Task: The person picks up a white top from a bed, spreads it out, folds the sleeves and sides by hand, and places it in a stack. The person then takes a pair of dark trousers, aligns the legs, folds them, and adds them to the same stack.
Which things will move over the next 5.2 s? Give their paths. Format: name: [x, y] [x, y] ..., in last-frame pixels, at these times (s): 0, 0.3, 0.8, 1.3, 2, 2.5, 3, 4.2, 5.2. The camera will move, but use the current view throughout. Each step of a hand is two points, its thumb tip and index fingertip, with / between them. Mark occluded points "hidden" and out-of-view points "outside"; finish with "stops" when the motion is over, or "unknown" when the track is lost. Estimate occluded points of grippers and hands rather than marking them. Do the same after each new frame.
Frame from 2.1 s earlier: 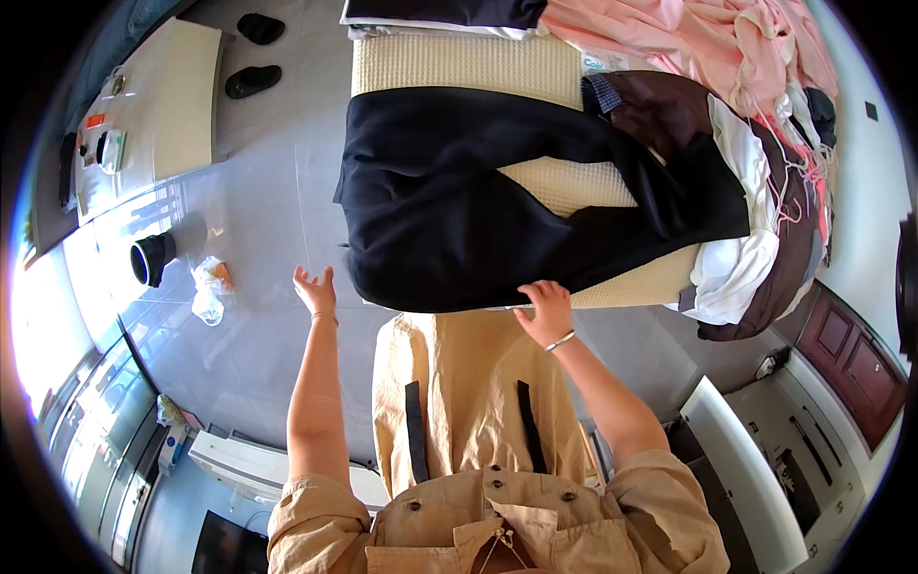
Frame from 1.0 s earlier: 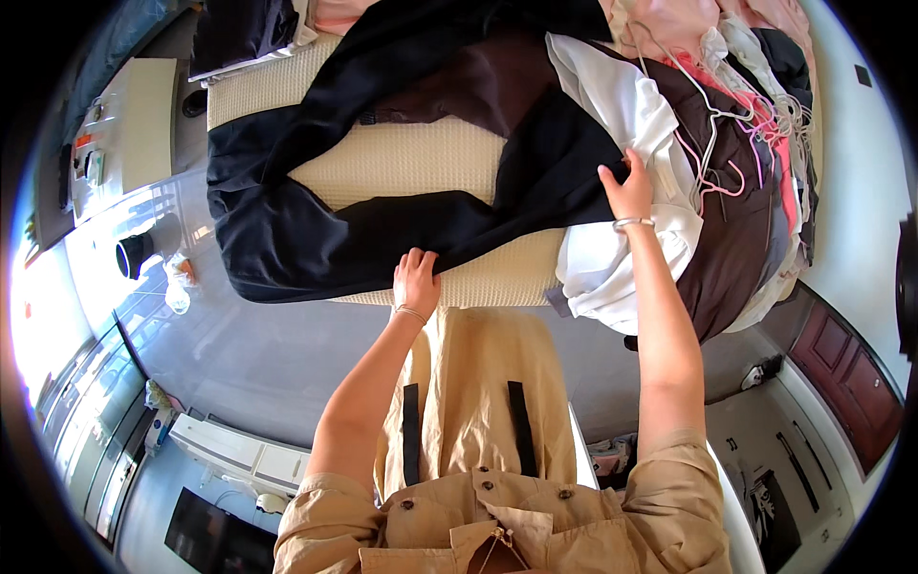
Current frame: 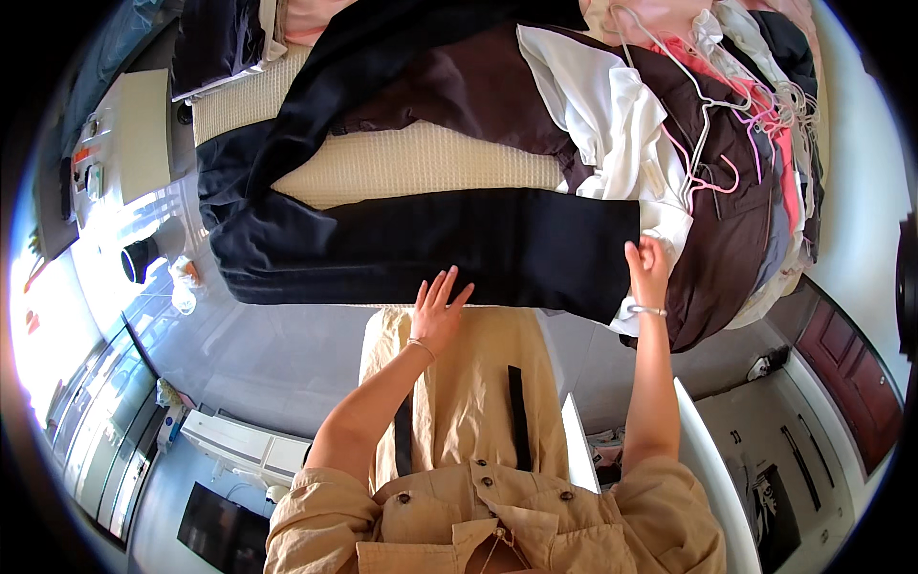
black trousers: [394, 247] [392, 247] [393, 251] [399, 236] [402, 247] [401, 246] [367, 230] [276, 208] [294, 205]
left hand: [458, 313]/[472, 286] [468, 297]/[473, 264] [365, 223]/[331, 204] [418, 276]/[402, 245] [511, 281]/[525, 249] [514, 305]/[518, 271] [378, 273]/[361, 242] [206, 203]/[194, 192] [197, 160]/[201, 142]
right hand: [627, 243]/[636, 238] [643, 227]/[654, 226] [595, 284]/[611, 262] [610, 313]/[633, 305] [621, 313]/[627, 309] [520, 300]/[526, 270] [514, 267]/[521, 241] [343, 209]/[349, 180] [288, 158]/[278, 150]

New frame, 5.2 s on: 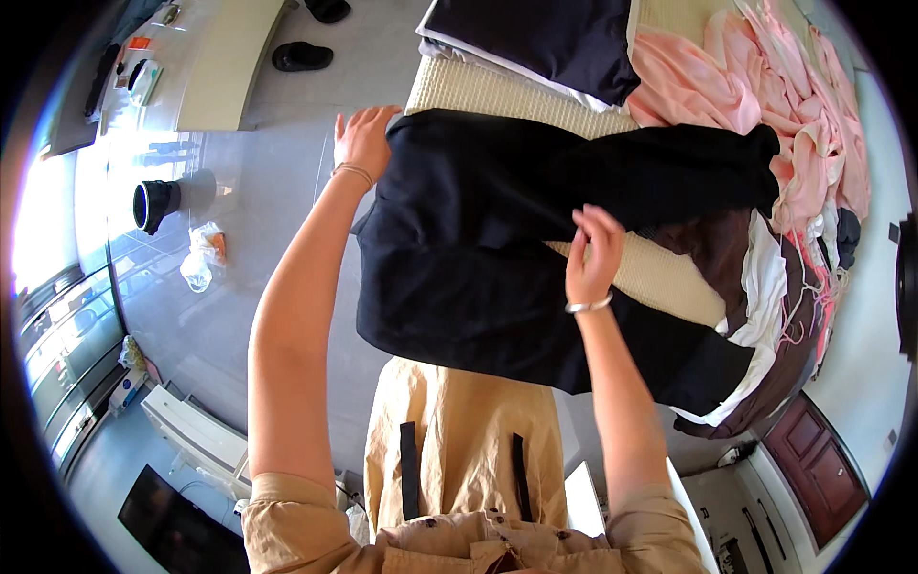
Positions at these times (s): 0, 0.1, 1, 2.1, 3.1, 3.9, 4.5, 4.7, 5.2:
black trousers: [524, 265] [526, 255] [490, 276] [504, 302] [516, 315] [505, 288] [508, 288] [499, 288] [524, 312]
left hand: [379, 131]/[397, 112] [387, 133]/[406, 110] [315, 256]/[318, 249] [354, 302]/[346, 296] [371, 310]/[364, 304] [369, 221]/[372, 225] [377, 218]/[377, 218] [359, 233]/[340, 218] [424, 276]/[393, 239]
right hand: [583, 228]/[579, 213] [581, 163]/[578, 147] [586, 291]/[585, 288] [522, 377]/[520, 375] [528, 376]/[525, 374] [498, 334]/[504, 315] [495, 337]/[502, 317] [497, 337]/[504, 316] [485, 340]/[492, 318]

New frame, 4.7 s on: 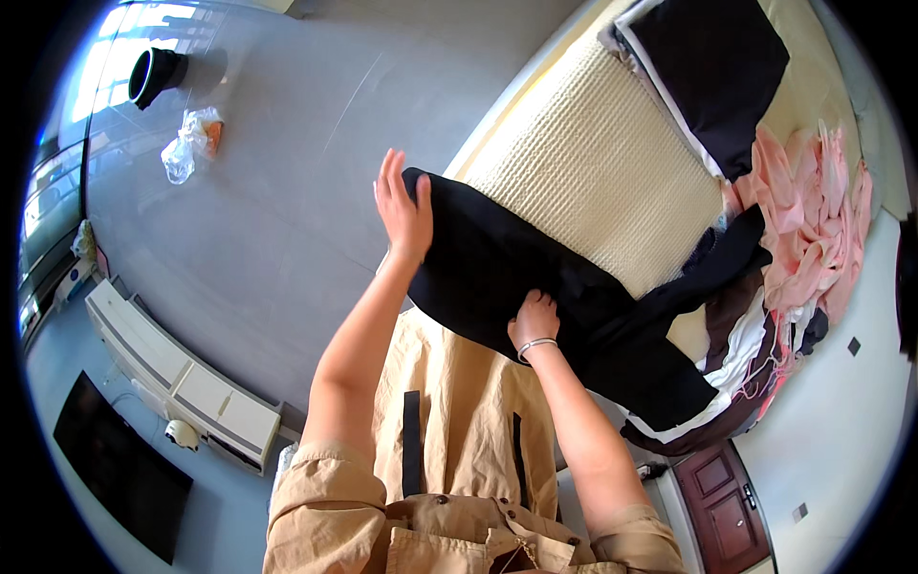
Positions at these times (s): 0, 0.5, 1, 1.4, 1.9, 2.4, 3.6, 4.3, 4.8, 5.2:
black trousers: [552, 277] [564, 304] [583, 316] [584, 319] [611, 339] [623, 349] [628, 359] [600, 336] [592, 329] [620, 348]
left hand: [423, 179]/[405, 155] [481, 245]/[465, 199] [547, 318]/[568, 302] [563, 286]/[584, 252] [656, 280]/[659, 261] [704, 258]/[694, 244] [600, 290]/[615, 281] [559, 214]/[558, 201] [556, 204]/[550, 194] [591, 259]/[620, 241]
right hand: [521, 318]/[533, 300] [509, 318]/[522, 299] [525, 350]/[535, 334] [538, 362]/[549, 347] [556, 378]/[570, 363] [604, 406]/[610, 396] [638, 393]/[663, 382] [657, 343]/[669, 339] [664, 339]/[669, 339] [642, 393]/[661, 391]

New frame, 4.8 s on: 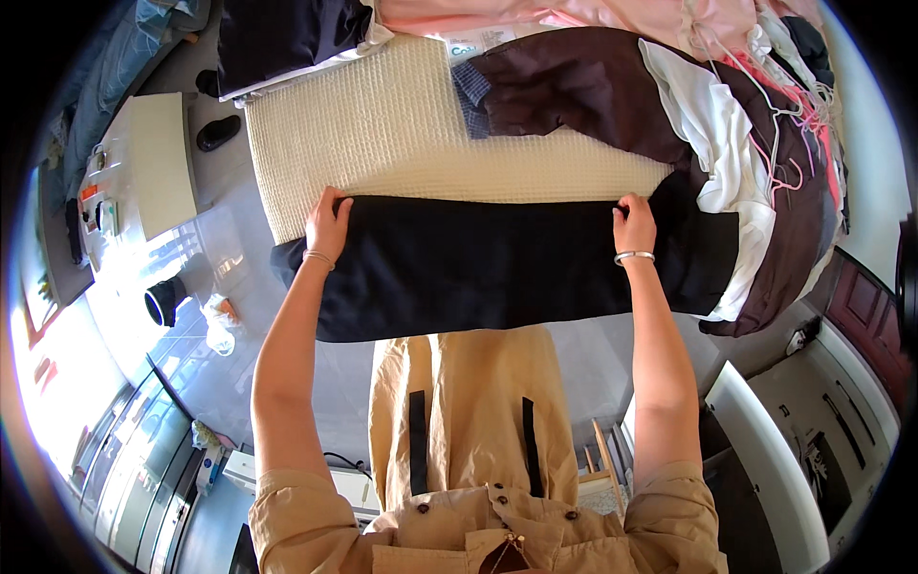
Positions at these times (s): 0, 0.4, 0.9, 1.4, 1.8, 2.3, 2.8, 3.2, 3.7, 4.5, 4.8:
black trousers: [480, 265] [511, 265] [571, 268] [612, 279] [634, 274] [647, 273] [652, 276] stops
left hand: [349, 200]/[341, 198] [396, 214]/[396, 180] [636, 204]/[628, 188] [649, 197]/[644, 187] [698, 224]/[700, 209] [710, 234]/[717, 231] [709, 236]/[718, 230] [720, 232]/[727, 230] [716, 219]/[723, 213] [714, 217]/[720, 220] [711, 221]/[719, 224]
right hand: [617, 210]/[622, 205] [627, 291]/[649, 274] [629, 282]/[646, 258] [660, 296]/[666, 295] [667, 316]/[670, 311] [670, 313]/[675, 314] [669, 317]/[673, 314] [675, 310]/[680, 312] [675, 307]/[682, 310] [670, 312]/[679, 305] [686, 291]/[697, 284]

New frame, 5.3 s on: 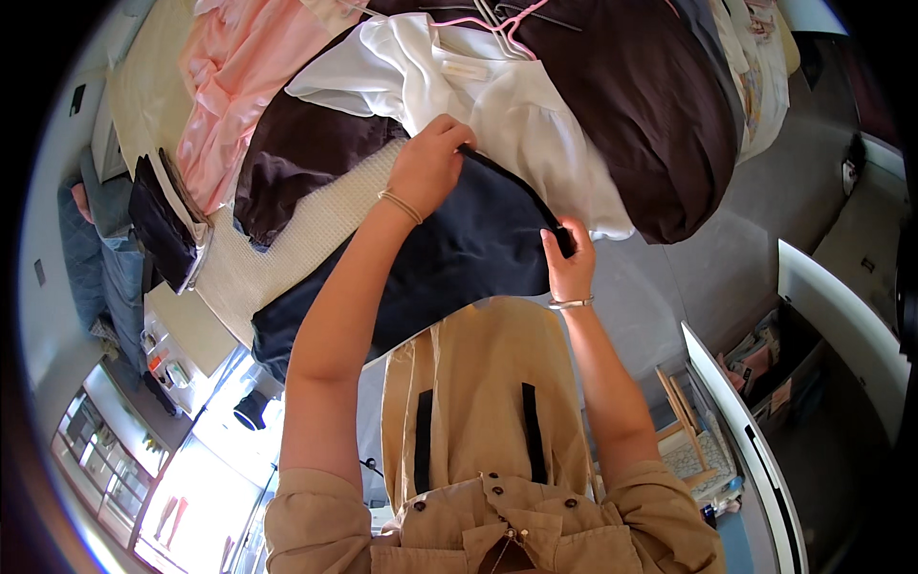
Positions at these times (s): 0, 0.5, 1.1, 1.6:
black trousers: [427, 265] [367, 294] [352, 307] [357, 292]
left hand: [458, 154]/[471, 146] [373, 200]/[380, 190] [332, 259]/[329, 249] [375, 296]/[378, 296]
right hand: [544, 230]/[551, 224] [445, 297]/[448, 290] [386, 328]/[380, 317] [394, 335]/[386, 316]

